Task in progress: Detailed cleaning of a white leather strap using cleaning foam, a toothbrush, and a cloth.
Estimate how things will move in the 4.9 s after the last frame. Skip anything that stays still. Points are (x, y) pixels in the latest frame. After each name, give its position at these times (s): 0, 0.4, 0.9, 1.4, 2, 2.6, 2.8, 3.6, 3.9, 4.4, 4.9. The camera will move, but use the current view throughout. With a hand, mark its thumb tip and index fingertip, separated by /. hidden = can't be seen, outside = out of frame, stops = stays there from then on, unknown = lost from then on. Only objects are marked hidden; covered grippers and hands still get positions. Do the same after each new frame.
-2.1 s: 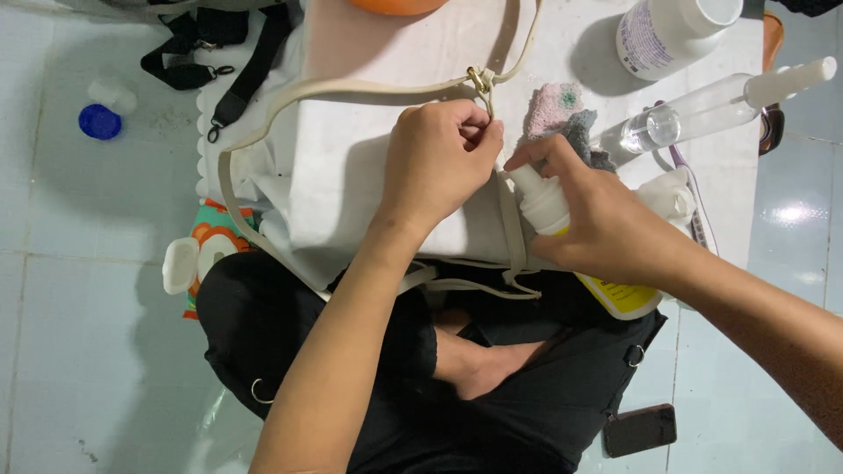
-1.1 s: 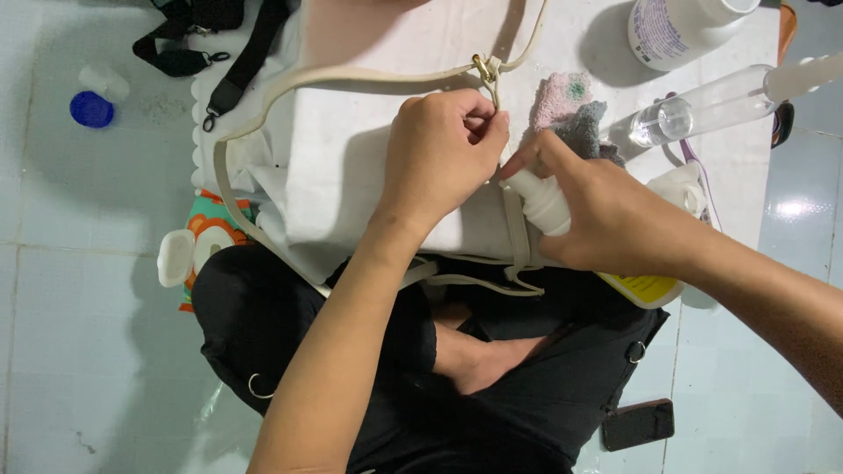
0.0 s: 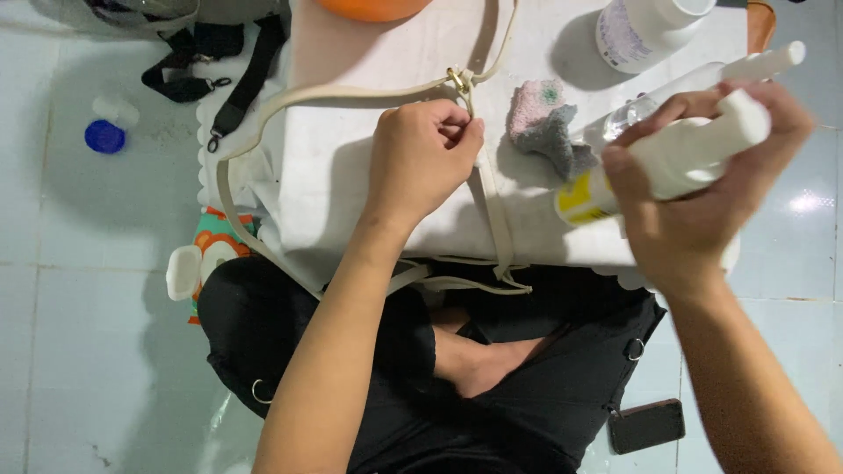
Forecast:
white foam pump bottle with yellow label: (652, 165) (664, 187) (654, 189) stops
purple and white toothbrush: (730, 213) (730, 213) (730, 213) (730, 213) (730, 213) (730, 213) (730, 213) (730, 213) (730, 213) (697, 183) (679, 350)
white leather strap: (487, 184) (492, 180) (492, 180) (497, 176) (514, 176) (512, 182) (506, 173) (502, 163) (494, 172) stops
left hand: (479, 123)/(471, 147) (485, 125)/(482, 146) (486, 127)/(482, 138) (491, 124)/(468, 119) (514, 144)/(524, 83) (486, 166)/(556, 168) (462, 182)/(530, 193) (445, 98)/(497, 94) (474, 103)/(483, 107) (455, 95)/(475, 105) (418, 97)/(463, 106)
right hand: (612, 145)/(726, 104) (591, 188)/(689, 149) (581, 219)/(676, 173) (500, 230)/(503, 221) (502, 231)/(500, 221) (508, 232)/(506, 225) (509, 233)/(506, 224) (516, 237)/(517, 224) (708, 269)/(714, 263) (717, 230)/(717, 215) (680, 363)/(684, 342)

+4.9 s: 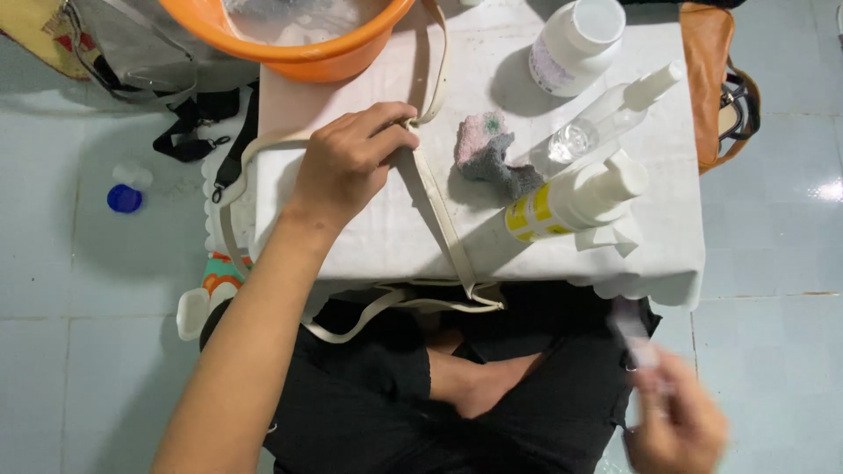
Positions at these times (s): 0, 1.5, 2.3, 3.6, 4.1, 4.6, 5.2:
purple and white toothbrush: (641, 353) (479, 263) (467, 222) (461, 228) (473, 246) (488, 272) (495, 271)
left hand: (366, 139)/(402, 144) (367, 134)/(403, 143) (396, 130)/(404, 148) (394, 131)/(414, 135) (382, 127)/(413, 137) (380, 130)/(413, 137) (365, 135)/(413, 136)
right hand: (649, 365)/(653, 345) (514, 323)/(507, 285) (497, 272)/(485, 244) (496, 288)/(488, 252) (514, 308)/(501, 268) (531, 326)/(516, 286) (536, 324)/(521, 284)

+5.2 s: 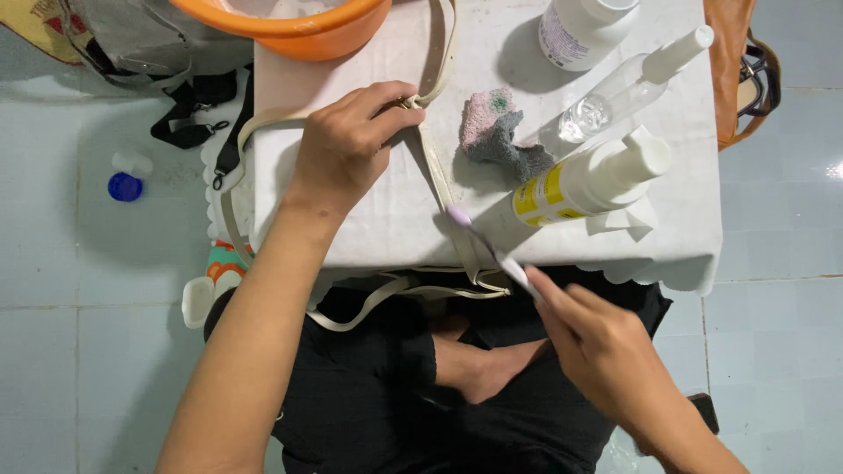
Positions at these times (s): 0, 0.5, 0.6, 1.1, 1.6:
purple and white toothbrush: (501, 257) (570, 355) (738, 329) (670, 163) (684, 138)
right hand: (543, 311)/(528, 270) (657, 374)/(619, 354) (759, 333)/(721, 327) (722, 181)/(700, 181) (642, 225)/(802, 175)

